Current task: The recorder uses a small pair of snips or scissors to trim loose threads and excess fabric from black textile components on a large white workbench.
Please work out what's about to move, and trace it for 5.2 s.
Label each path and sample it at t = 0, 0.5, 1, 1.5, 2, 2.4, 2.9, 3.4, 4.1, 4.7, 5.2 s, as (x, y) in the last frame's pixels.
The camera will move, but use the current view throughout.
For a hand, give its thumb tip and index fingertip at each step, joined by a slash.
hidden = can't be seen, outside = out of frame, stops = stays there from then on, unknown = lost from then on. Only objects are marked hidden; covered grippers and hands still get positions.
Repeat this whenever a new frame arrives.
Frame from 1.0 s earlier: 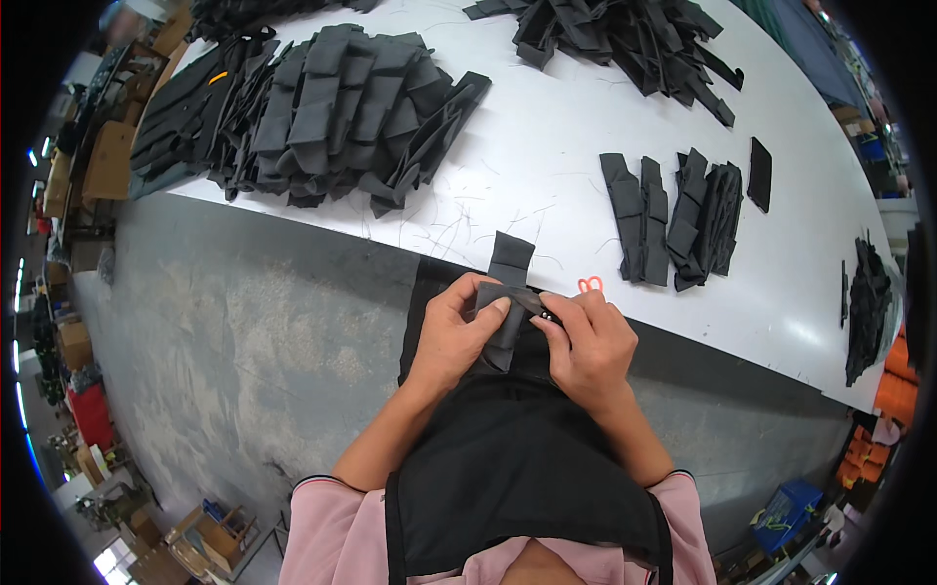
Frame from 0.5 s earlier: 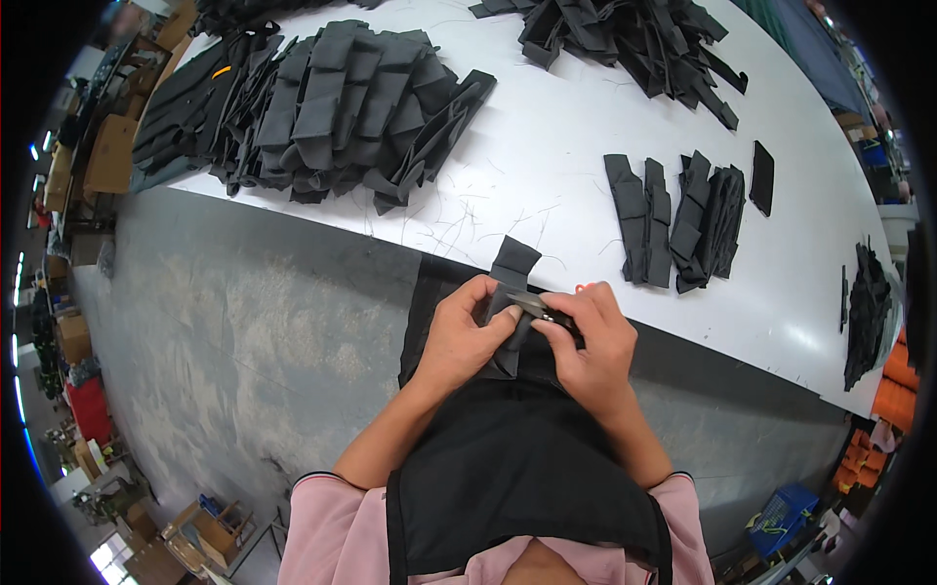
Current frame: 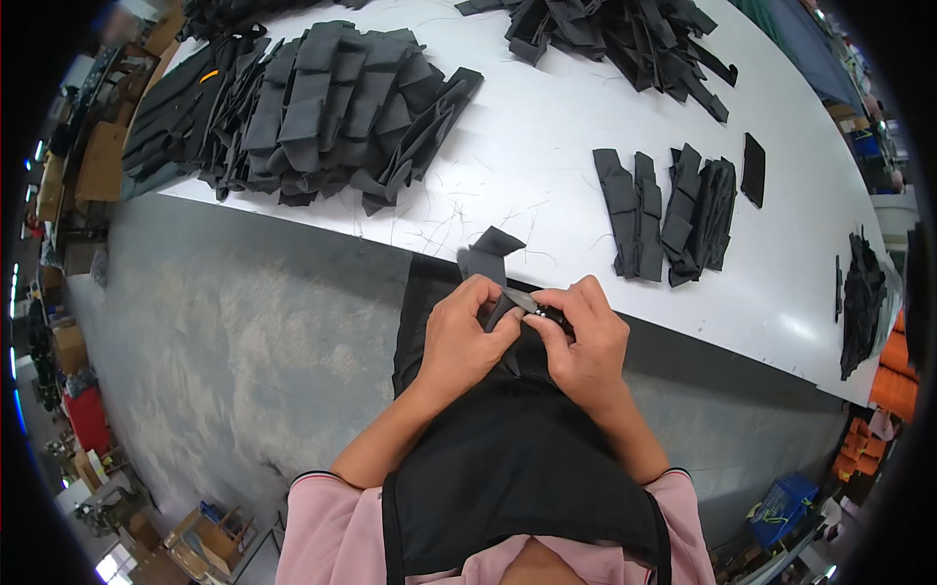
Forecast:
dark gray stitched fabric piece: (495, 292) (498, 313) (498, 314) (499, 323) (494, 333) (494, 332) (494, 333) (489, 313) stops
black thread snips with orange cord: (534, 309) (536, 326) (581, 303) (570, 322) (622, 278) (548, 328) (551, 331) (550, 349) (544, 340) (543, 346) (539, 348)
left hand: (518, 313)/(502, 303) (501, 279)/(493, 309) (499, 284)/(507, 298) (493, 290)/(509, 289) (487, 306)/(502, 302) (494, 294)/(507, 292) (492, 300)/(509, 300) (482, 276)/(492, 289) (489, 290)/(489, 302) (484, 278)/(491, 293) (487, 279)/(493, 299)
right hand: (539, 314)/(547, 298) (519, 327)/(521, 301) (555, 300)/(554, 303) (540, 315)/(537, 312) (596, 276)/(595, 295) (536, 337)/(548, 312) (544, 338)/(549, 319) (547, 356)/(556, 335) (546, 349)/(548, 330) (540, 357)/(549, 332) (537, 355)/(546, 332)

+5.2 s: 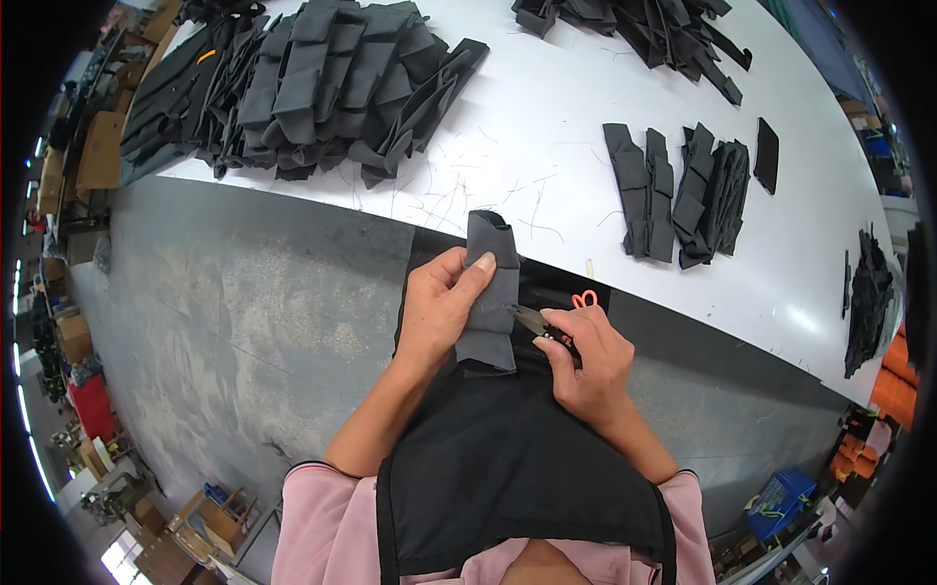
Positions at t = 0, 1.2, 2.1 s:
left hand: (489, 254)/(495, 275) (498, 268)/(487, 299) (503, 266)/(499, 286)

